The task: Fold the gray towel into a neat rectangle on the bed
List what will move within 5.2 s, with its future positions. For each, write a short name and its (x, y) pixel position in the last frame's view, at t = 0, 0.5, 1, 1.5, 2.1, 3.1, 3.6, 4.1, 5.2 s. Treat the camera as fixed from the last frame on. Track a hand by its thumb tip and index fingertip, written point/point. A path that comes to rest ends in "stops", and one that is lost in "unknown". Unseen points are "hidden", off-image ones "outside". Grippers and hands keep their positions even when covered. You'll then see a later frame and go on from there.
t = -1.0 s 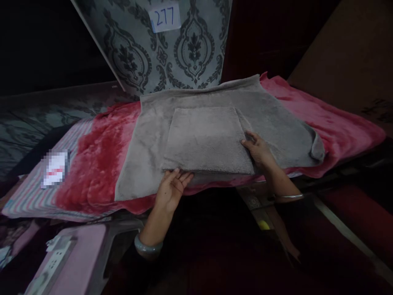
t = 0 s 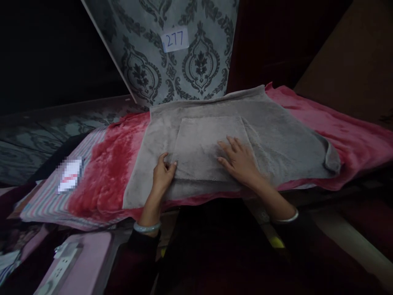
small folded gray towel: (211, 147) (212, 146) (212, 146) (211, 146) (212, 144) (184, 175) (191, 154) (197, 151) (196, 149)
right hand: (220, 159)/(220, 145) (213, 164)/(214, 150) (253, 167)/(256, 152) (250, 171)/(249, 167) (243, 171)/(244, 168) (211, 137)/(212, 137) (218, 123)/(219, 123) (226, 138)/(230, 132) (195, 140)/(197, 131)

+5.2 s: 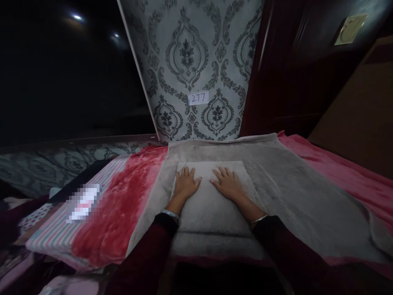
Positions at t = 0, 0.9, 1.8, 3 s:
left hand: (200, 178)/(193, 169) (194, 167)/(189, 162) (195, 167)/(190, 162) (198, 181)/(196, 171)
right hand: (211, 180)/(213, 171) (221, 170)/(223, 164) (222, 169)/(223, 163) (221, 188)/(222, 176)

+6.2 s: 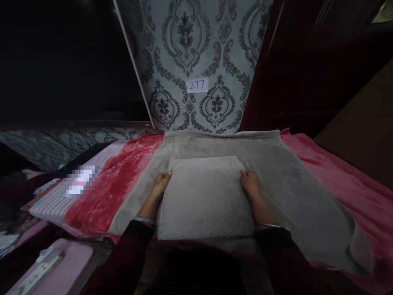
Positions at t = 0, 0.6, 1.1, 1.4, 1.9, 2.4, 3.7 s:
small folded gray towel: (206, 195) (207, 195) (199, 191) stops
left hand: (173, 170)/(170, 179) (176, 167)/(173, 173) (169, 162)/(167, 162) (184, 167)/(180, 157) (186, 170)/(182, 161) (186, 169)/(183, 161) (178, 169)/(176, 163)

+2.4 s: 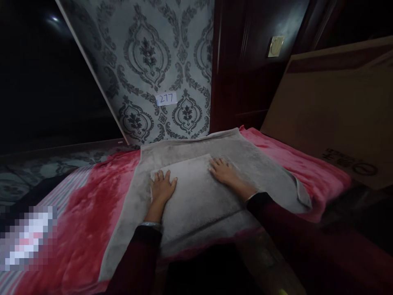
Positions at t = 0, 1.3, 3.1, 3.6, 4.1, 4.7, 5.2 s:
small folded gray towel: (191, 193) (191, 193) (197, 187) (198, 192) (196, 192) (199, 188) (199, 188)
left hand: (174, 179)/(168, 172) (166, 181)/(162, 175) (161, 190)/(159, 187) (178, 204)/(175, 206) (178, 206)/(171, 210) (181, 198)/(176, 195) (187, 205)/(183, 188)
right hand: (208, 170)/(208, 162) (203, 169)/(203, 162) (210, 149)/(211, 147) (188, 173)/(186, 166) (188, 168)/(187, 161) (177, 170)/(175, 163) (177, 162)/(175, 157)

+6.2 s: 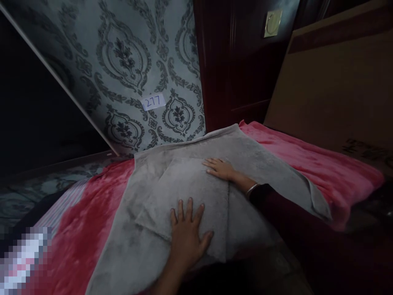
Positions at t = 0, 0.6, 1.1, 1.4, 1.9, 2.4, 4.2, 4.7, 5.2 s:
small folded gray towel: (189, 201) (189, 201) (189, 201) (189, 206) (188, 204) (189, 204) (189, 200) (188, 205) (161, 165)
left hand: (206, 232)/(202, 205) (211, 231)/(203, 205) (155, 215)/(153, 205) (145, 210)/(144, 210) (152, 215)/(151, 210) (151, 216)/(149, 217) (155, 215)/(155, 212) (152, 211)/(146, 199) (110, 164)/(103, 152)
right hand: (206, 171)/(202, 163) (192, 185)/(188, 175) (230, 202)/(232, 187) (228, 219)/(229, 214) (217, 225)/(217, 219) (212, 228)/(215, 219) (213, 224)/(213, 219) (222, 218)/(221, 209) (210, 150)/(198, 156)

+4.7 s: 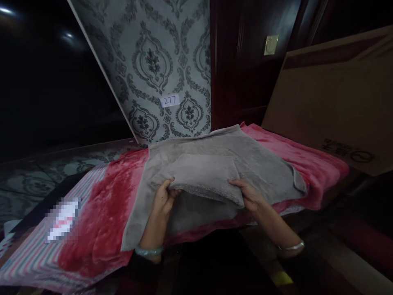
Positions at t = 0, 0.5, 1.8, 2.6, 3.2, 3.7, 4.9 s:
small folded gray towel: (201, 175) (187, 140) (196, 178) stops
left hand: (174, 178)/(169, 171) (156, 135)/(152, 127) (174, 213)/(171, 214) (189, 204)/(185, 189) (166, 202)/(162, 194) (162, 202)/(162, 195) (189, 222)/(190, 218)
right hand: (227, 183)/(226, 178) (223, 129)/(217, 130) (231, 187)/(229, 178) (207, 199)/(201, 188) (226, 195)/(222, 186) (231, 194)/(222, 187) (212, 204)/(199, 198)

